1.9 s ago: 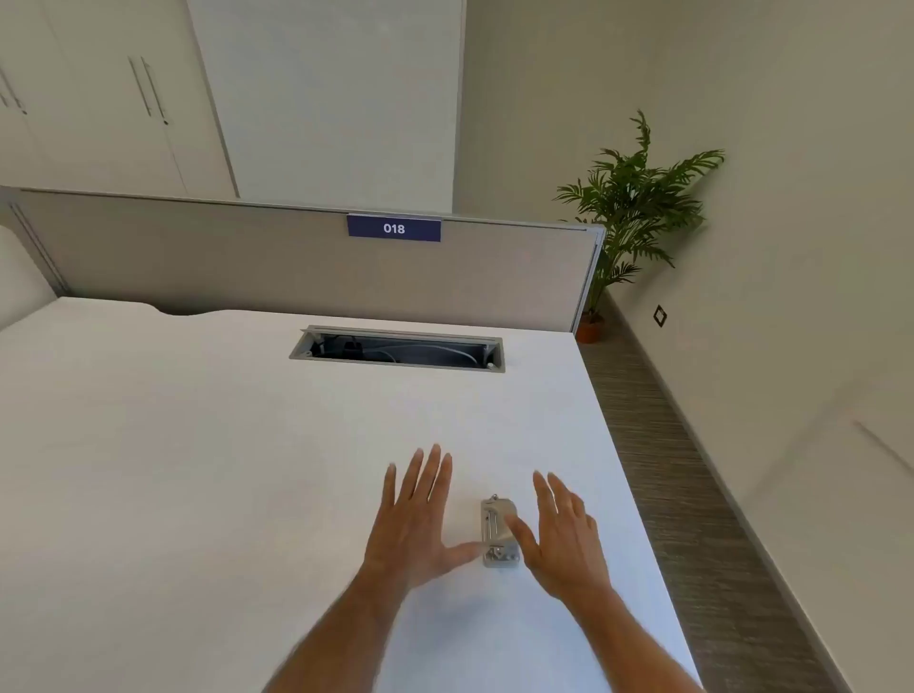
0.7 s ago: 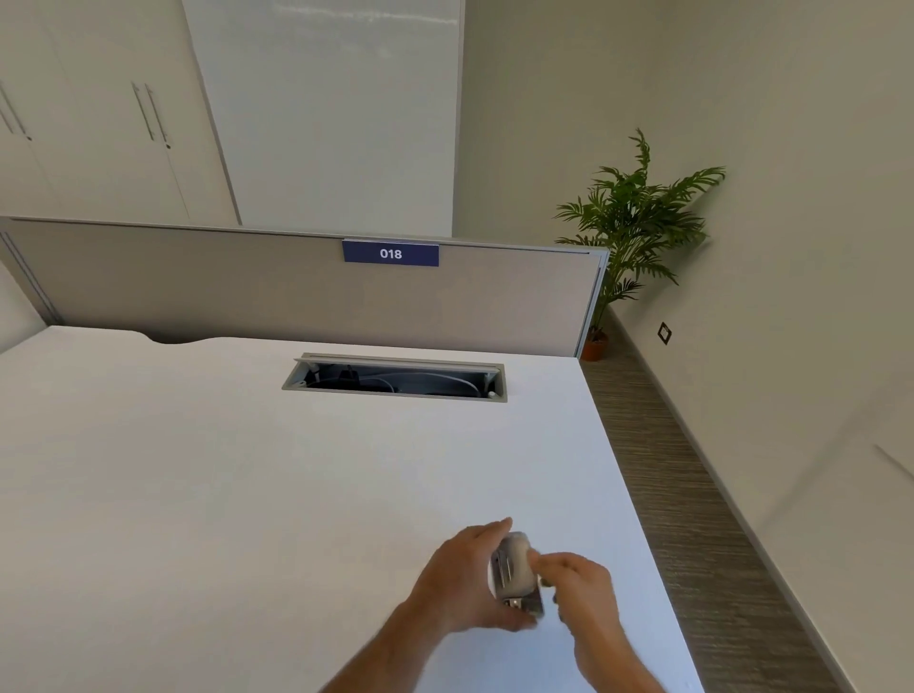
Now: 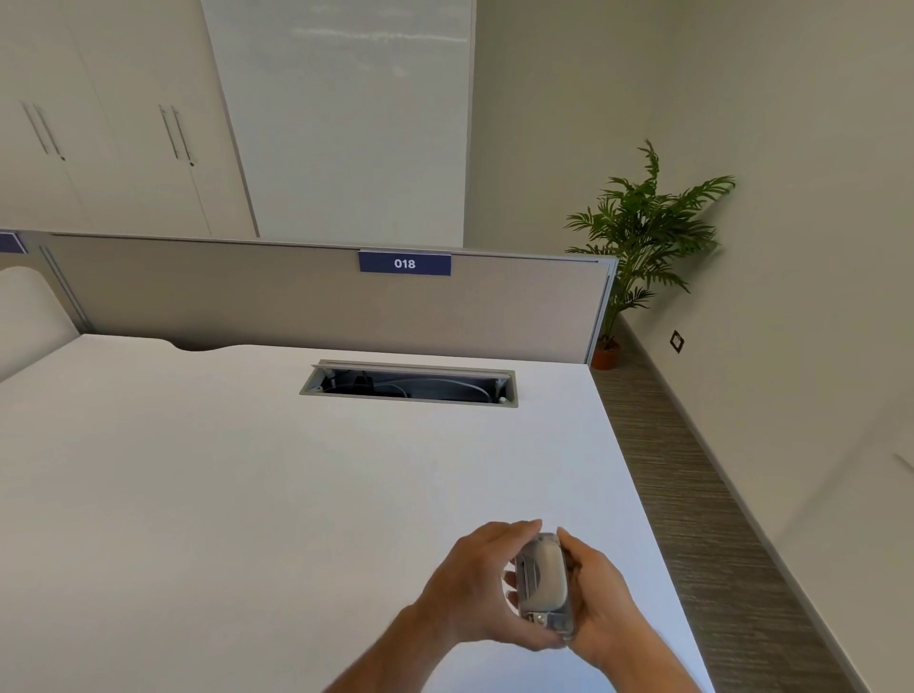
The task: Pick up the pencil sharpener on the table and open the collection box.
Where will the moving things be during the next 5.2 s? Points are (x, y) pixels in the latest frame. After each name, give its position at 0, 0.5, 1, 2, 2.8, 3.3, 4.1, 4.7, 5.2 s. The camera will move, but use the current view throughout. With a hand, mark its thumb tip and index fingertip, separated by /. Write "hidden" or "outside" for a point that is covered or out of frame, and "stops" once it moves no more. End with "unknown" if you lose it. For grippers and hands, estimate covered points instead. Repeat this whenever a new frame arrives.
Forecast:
gray metal pencil sharpener (hole-punch style): (544, 583) (539, 575) (530, 561) (547, 587) (544, 575) (567, 528) (564, 536) (560, 547) (562, 550)
left hand: (562, 644)/(541, 524) (564, 632)/(532, 511) (560, 614)/(516, 500) (515, 519)/(510, 518) (510, 517)/(533, 538) (545, 549)/(561, 557) (571, 557)/(533, 487) (585, 596)/(558, 485) (590, 606)/(559, 491)
right hand: (555, 532)/(525, 545) (560, 533)/(522, 550) (562, 572)/(524, 576) (538, 582)/(557, 591) (542, 566)/(539, 562) (567, 504)/(556, 505) (561, 514)/(554, 514) (586, 499)/(541, 516) (568, 519)/(524, 524)

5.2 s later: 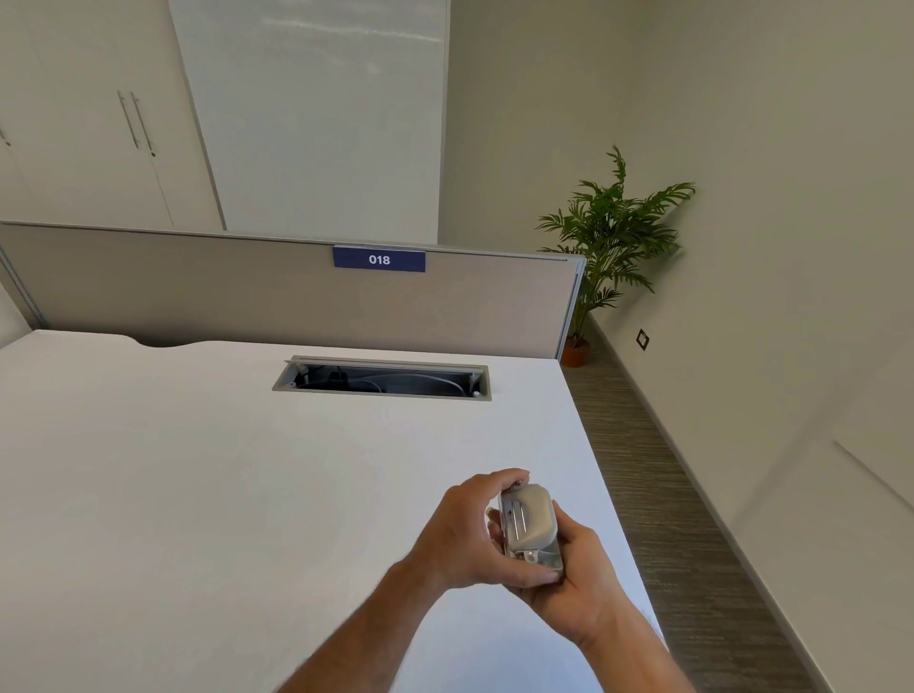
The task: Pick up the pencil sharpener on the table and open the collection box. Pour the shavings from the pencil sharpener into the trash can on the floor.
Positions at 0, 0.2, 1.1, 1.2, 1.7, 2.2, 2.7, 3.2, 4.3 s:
gray metal pencil sharpener (hole-punch style): (531, 529) (534, 529) (483, 603) stops
translucent plastic collection box: hidden hidden (602, 603) (598, 601) (580, 586) (633, 602) outside outside outside
left hand: (556, 577)/(528, 473) (558, 580)/(534, 474) (497, 665)/(486, 563) (493, 665)/(482, 564) (508, 597)/(478, 528) (562, 555)/(536, 493) (747, 630)/(695, 538) outside/(822, 605) outside
right hand: (537, 500)/(495, 507) (538, 504)/(497, 513) (617, 573)/(571, 564) (613, 570)/(567, 562) (598, 556)/(549, 551) (659, 585)/(611, 565) outside/(837, 661) outside outside

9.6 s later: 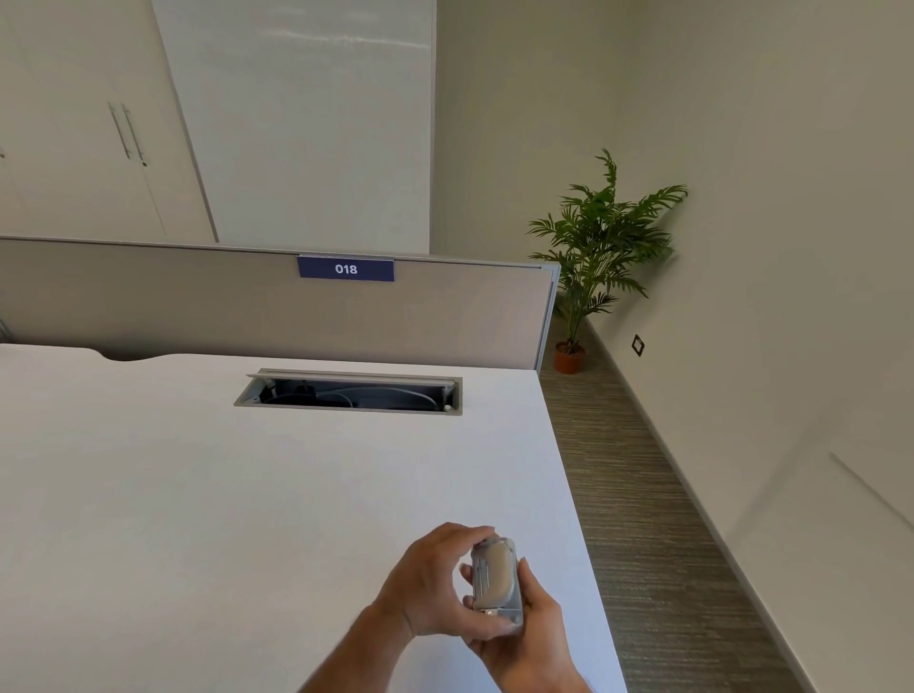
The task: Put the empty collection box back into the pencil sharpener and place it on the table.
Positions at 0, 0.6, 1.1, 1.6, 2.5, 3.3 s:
gray metal pencil sharpener (hole-punch style): (497, 583) (500, 578) (504, 584) (499, 586) (486, 599) (488, 611)
left hand: (512, 628)/(496, 532) (515, 627)/(497, 519) (480, 565)/(486, 541) (485, 587)/(488, 544) (469, 607)/(481, 564) (450, 595)/(431, 567)
right hand: (517, 557)/(475, 558) (506, 578)/(484, 552) (510, 577)/(496, 546) (508, 601)/(493, 566) (503, 628)/(493, 593) (493, 604)/(495, 618)

